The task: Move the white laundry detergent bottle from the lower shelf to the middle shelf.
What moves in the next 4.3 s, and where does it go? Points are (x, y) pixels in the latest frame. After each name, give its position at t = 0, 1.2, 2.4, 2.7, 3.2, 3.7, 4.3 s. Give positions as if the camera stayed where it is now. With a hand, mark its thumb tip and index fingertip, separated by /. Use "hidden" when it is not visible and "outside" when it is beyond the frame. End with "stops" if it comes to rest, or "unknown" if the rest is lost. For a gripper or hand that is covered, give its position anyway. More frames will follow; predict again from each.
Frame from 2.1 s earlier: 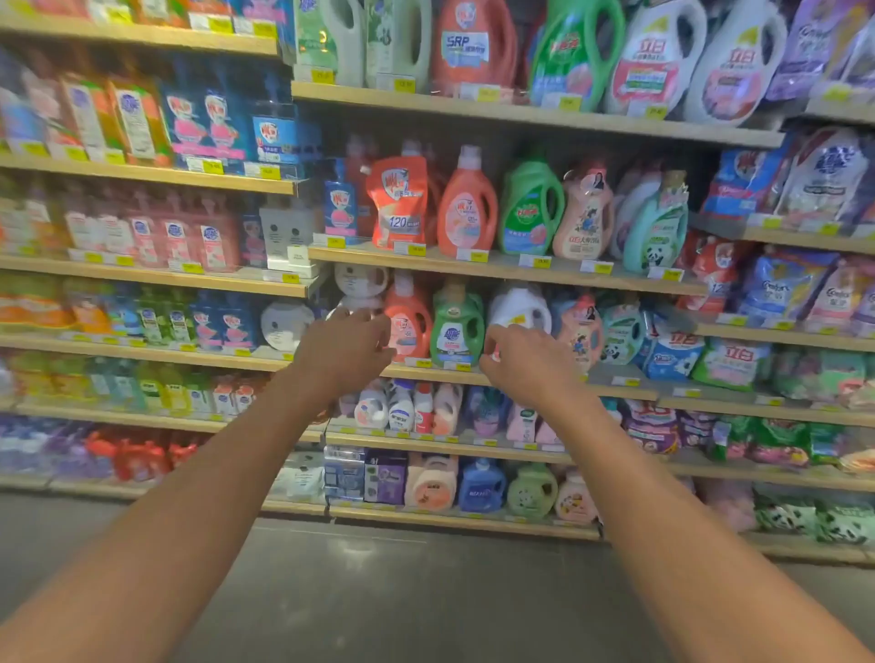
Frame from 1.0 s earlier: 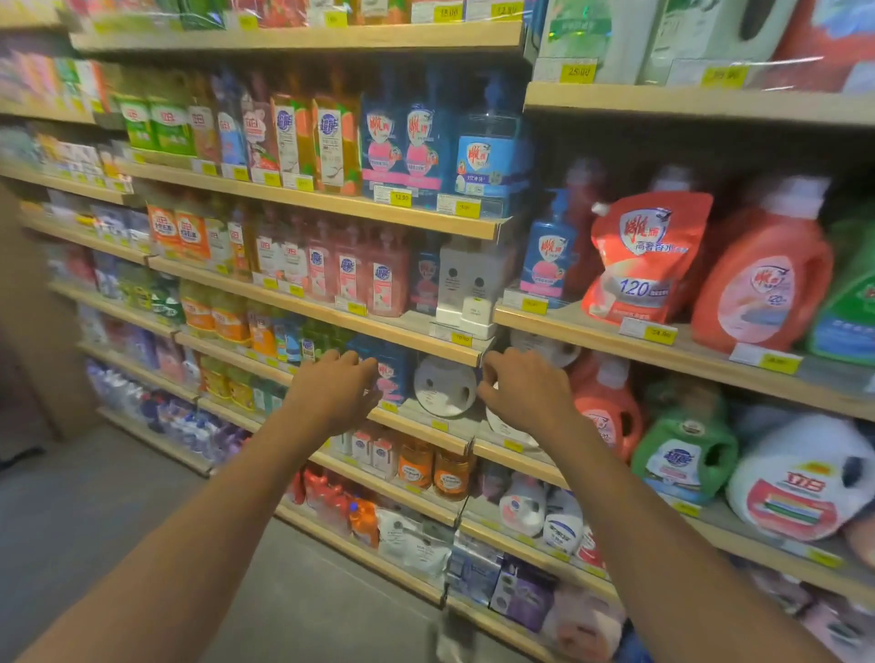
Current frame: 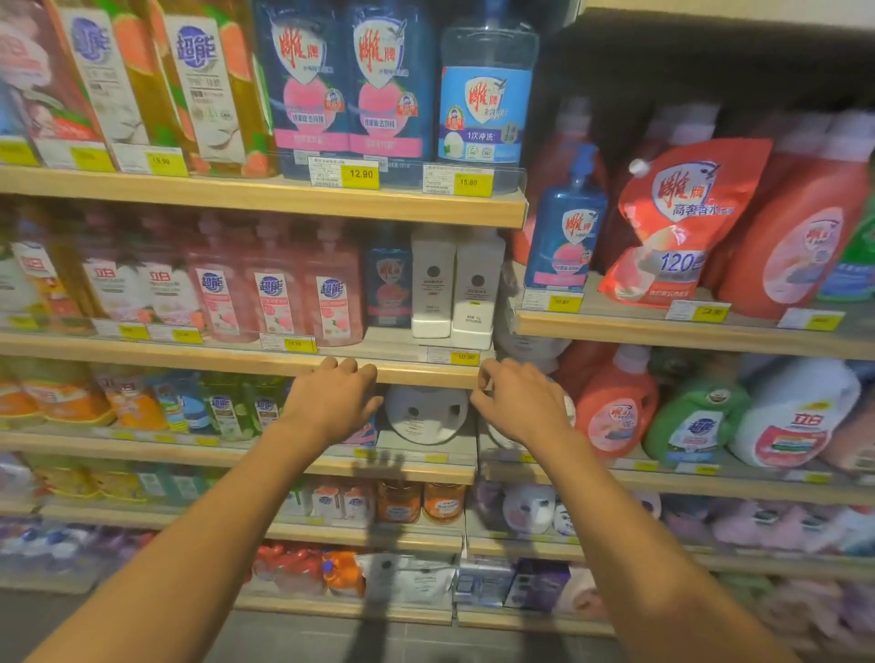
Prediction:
white round laundry detergent jug: (427, 410) (428, 409) (429, 408) (427, 407) (428, 435) (451, 469) (595, 442)
left hand: (382, 395)/(366, 382) (417, 434)/(399, 407) (425, 430)/(405, 431) (423, 430)/(403, 419) (424, 467)/(399, 406) (446, 511)/(420, 437) (595, 483)/(556, 409)
right hand: (477, 385)/(484, 384) (428, 436)/(458, 419) (438, 436)/(460, 426) (439, 433)/(462, 417) (438, 475)/(460, 408) (465, 516)/(493, 438) (608, 487)/(638, 412)

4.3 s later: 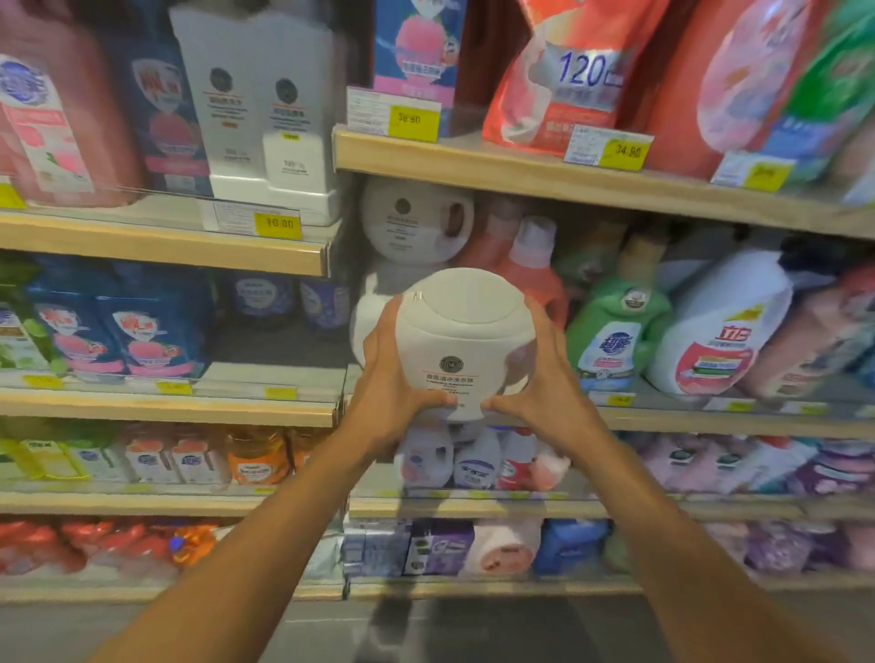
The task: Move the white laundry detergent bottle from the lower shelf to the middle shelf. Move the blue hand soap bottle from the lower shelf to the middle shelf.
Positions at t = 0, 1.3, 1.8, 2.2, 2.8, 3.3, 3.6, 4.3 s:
white round laundry detergent jug: (465, 343) (434, 251) (423, 246) (422, 246) (423, 245) stops
left hand: (459, 400)/(407, 293) (429, 279)/(382, 240) (419, 281)/(379, 247) (416, 281)/(369, 222) (409, 286)/(377, 236) (387, 303)/(386, 214) (315, 317)/(301, 160) (415, 132)/outside
right hand: (482, 408)/(524, 295) (449, 293)/(494, 284) (441, 287)/(483, 282) (438, 285)/(478, 283) (446, 287)/(474, 251) (448, 298)/(465, 227) (432, 322)/(452, 200) (566, 177)/outside

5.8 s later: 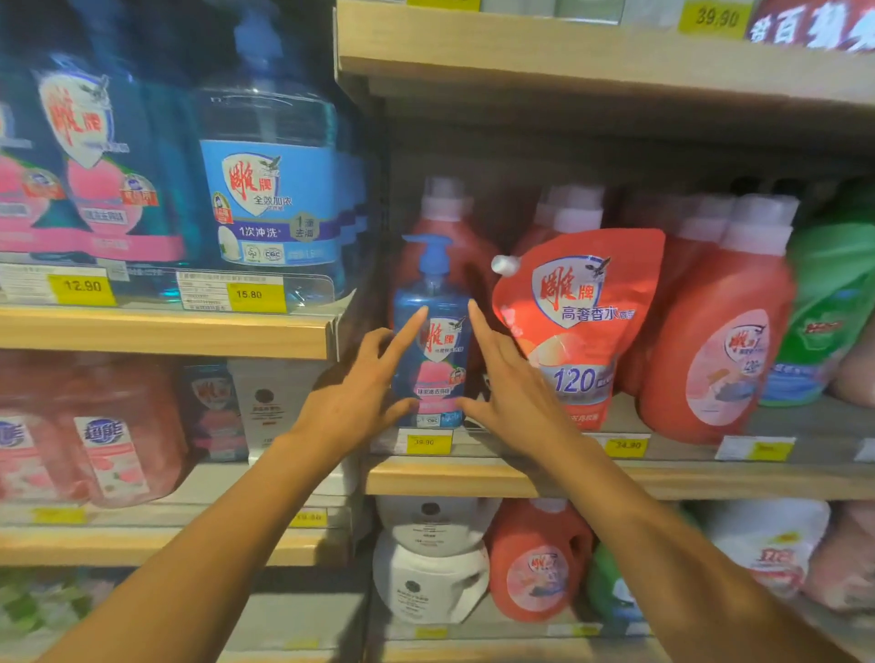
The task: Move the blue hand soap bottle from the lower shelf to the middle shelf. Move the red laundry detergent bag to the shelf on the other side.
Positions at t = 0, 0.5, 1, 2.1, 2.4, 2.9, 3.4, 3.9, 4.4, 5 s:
blue pump soap bottle: (432, 351) (435, 347) (446, 328) (3, 434) (68, 414) (155, 434) (180, 444) (197, 440) stops
left hand: (418, 400)/(417, 311) (434, 400)/(428, 295) (436, 392)/(438, 271) outside (44, 531)/outside (136, 504)/(67, 427) (169, 491)/(113, 423) (163, 476)/(156, 397) (7, 540)/(19, 491) outside
right hand: (458, 402)/(476, 303) (448, 393)/(463, 296) (456, 377)/(485, 267) (25, 571)/outside (82, 524)/outside (164, 495)/(105, 427) (186, 493)/(155, 429) (193, 482)/(175, 403) (142, 557)/(193, 544) unknown

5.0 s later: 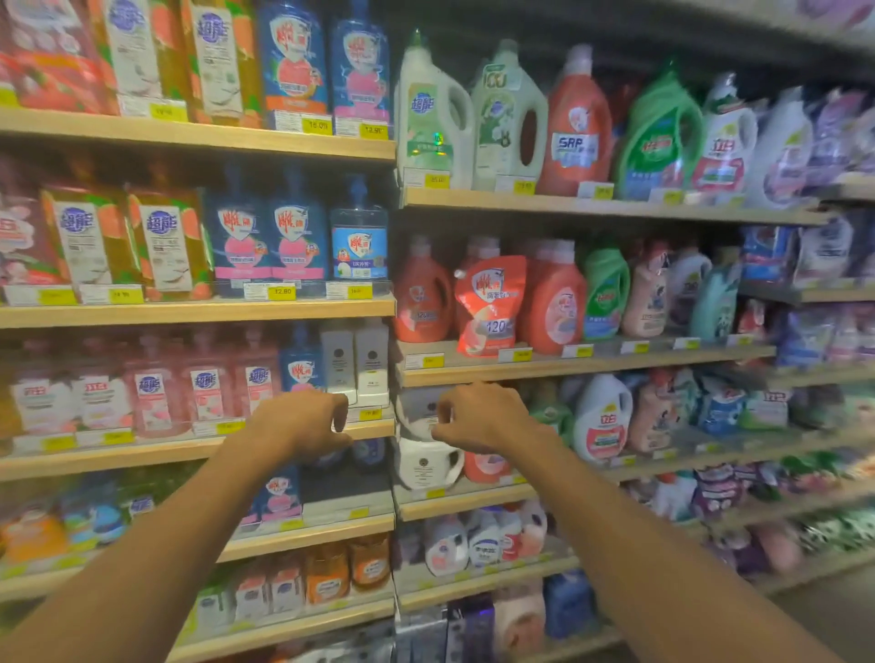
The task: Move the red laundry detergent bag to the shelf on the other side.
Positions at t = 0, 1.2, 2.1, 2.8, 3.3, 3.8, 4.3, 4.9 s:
red laundry detergent pouch: (489, 305) (489, 305) (489, 305) (489, 307) (494, 280) (517, 284) (655, 307) outside
left hand: (355, 436)/(339, 424) (545, 381)/(533, 368) (486, 325)/(480, 300) (486, 343)/(489, 287) (495, 315)/(498, 261) (517, 320)/(523, 261) (643, 345)/(650, 285) outside
right hand: (435, 426)/(446, 424) (603, 369)/(606, 362) (524, 315)/(523, 297) (507, 343)/(511, 292) (512, 314)/(518, 263) (535, 320)/(541, 266) (669, 346)/(680, 287) outside

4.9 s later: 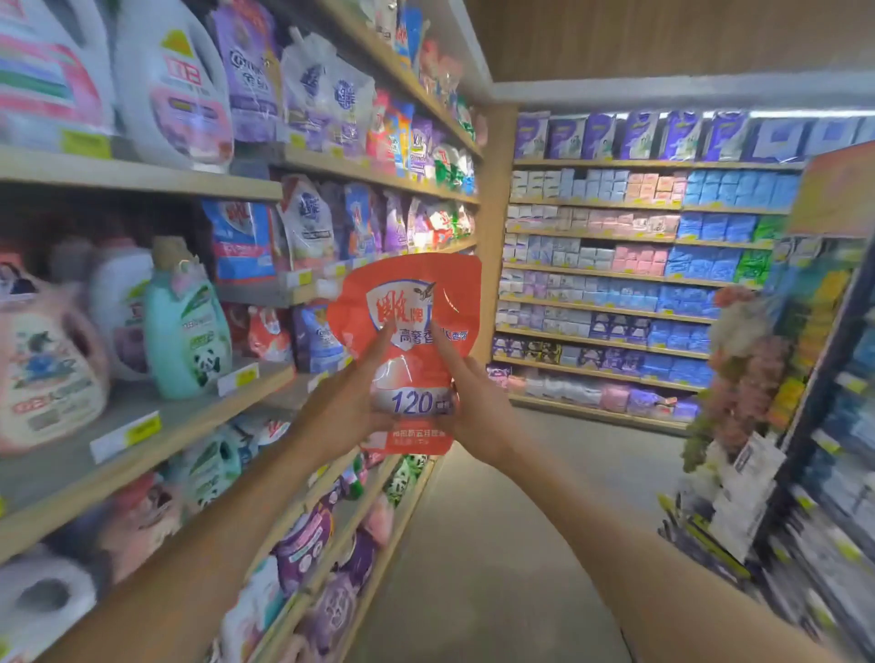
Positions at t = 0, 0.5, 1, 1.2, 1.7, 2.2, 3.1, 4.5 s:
red laundry detergent pouch: (410, 353) (482, 313) (483, 286) (472, 283) (406, 293) (336, 316) (311, 336) (308, 332)
left hand: (396, 425)/(393, 323) (473, 365)/(470, 290) (474, 326)/(474, 270) (461, 322)/(461, 271) (398, 329)/(395, 282) (327, 349)/(326, 305) (305, 369)/(301, 327) (354, 356)/(341, 350)
right hand: (429, 414)/(436, 320) (488, 356)/(502, 291) (486, 319)/(496, 269) (477, 313)/(483, 267) (411, 322)/(409, 278) (338, 342)/(338, 301) (314, 363)/(310, 323) (376, 347)/(371, 346)

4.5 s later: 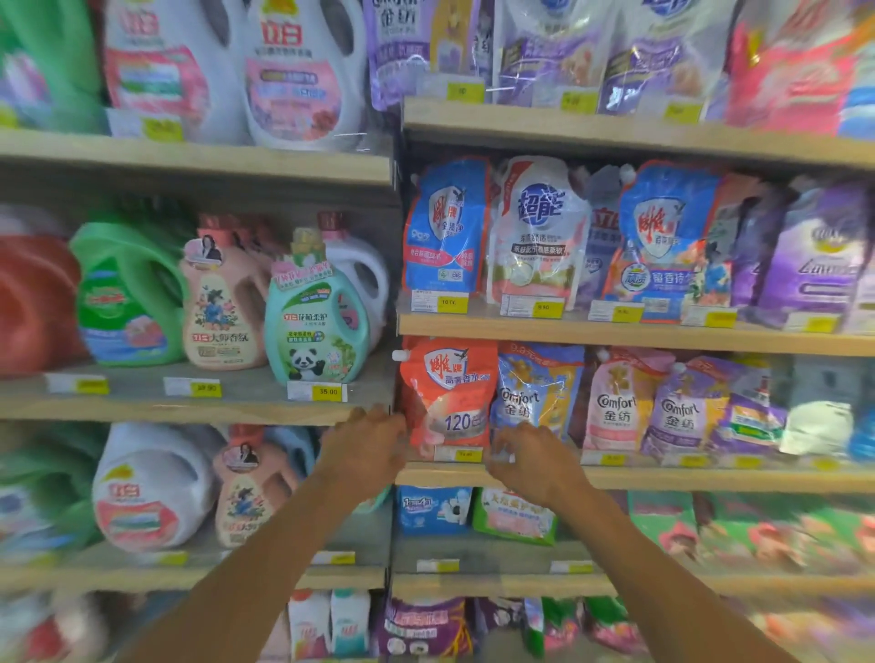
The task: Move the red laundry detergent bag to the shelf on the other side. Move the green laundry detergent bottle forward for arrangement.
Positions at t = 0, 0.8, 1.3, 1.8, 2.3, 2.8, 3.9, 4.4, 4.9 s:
mint green panda detergent bottle: (314, 317) (314, 317) (314, 317) (314, 317) (311, 319) (319, 322) (290, 290) (281, 358) (303, 476)
left hand: (402, 447)/(399, 425) (50, 487)/(46, 456) (111, 428)/(120, 394) (218, 371)/(229, 321) (278, 350)/(263, 272) (288, 354)/(275, 273) (255, 339)/(232, 244) (236, 416)/(209, 313) (271, 525)/(252, 450)
right hand: (487, 460)/(493, 454) (231, 514)/(240, 513) (225, 430)/(244, 408) (285, 364)/(299, 295) (314, 343)/(334, 278) (323, 349)/(343, 278) (295, 339)/(326, 251) (281, 414)/(321, 317) (307, 523)/(334, 447)

